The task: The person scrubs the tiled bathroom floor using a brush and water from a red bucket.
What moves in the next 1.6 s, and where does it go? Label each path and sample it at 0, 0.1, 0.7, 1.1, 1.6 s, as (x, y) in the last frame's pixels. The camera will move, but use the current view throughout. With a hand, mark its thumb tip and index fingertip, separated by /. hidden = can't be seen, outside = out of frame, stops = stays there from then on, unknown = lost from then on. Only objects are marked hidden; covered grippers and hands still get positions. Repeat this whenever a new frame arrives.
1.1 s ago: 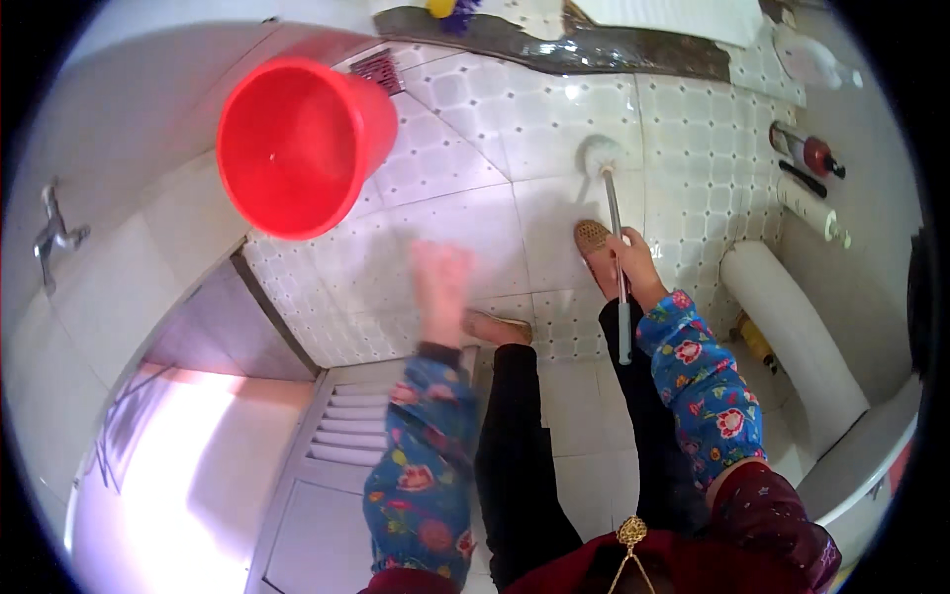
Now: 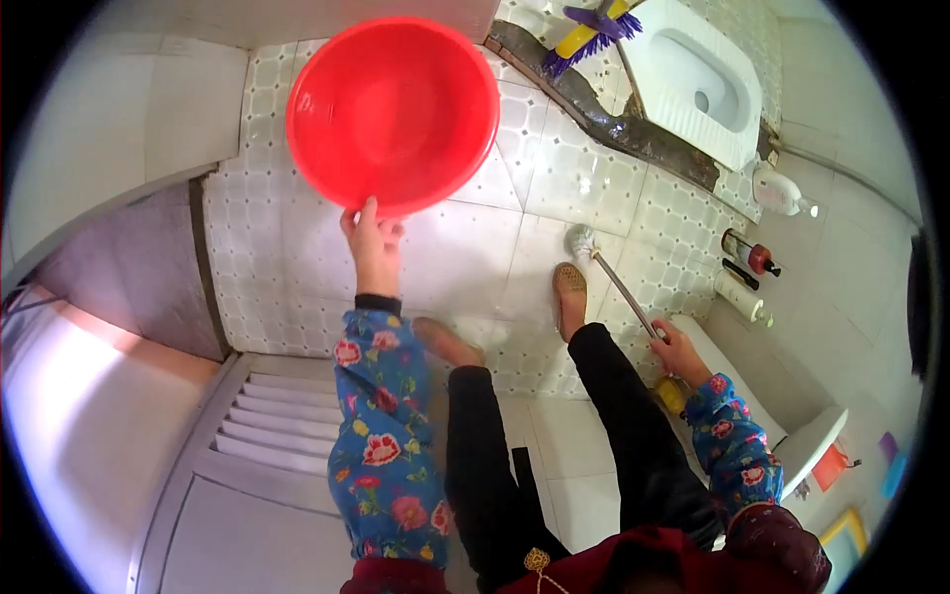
red plastic bucket: (393, 117) (391, 134) (368, 191) stops
long-handled white scrub brush: (616, 282) (621, 282) (644, 286) (581, 226) (545, 174)
left hand: (371, 197)/(355, 200) (356, 217)/(341, 219) (317, 272)/(305, 271) (464, 406)/(447, 396) (473, 424)/(459, 413)
right hand: (654, 343)/(652, 327) (657, 345)/(655, 330) (676, 351)/(676, 330) (625, 283)/(616, 257) (593, 229)/(582, 202)

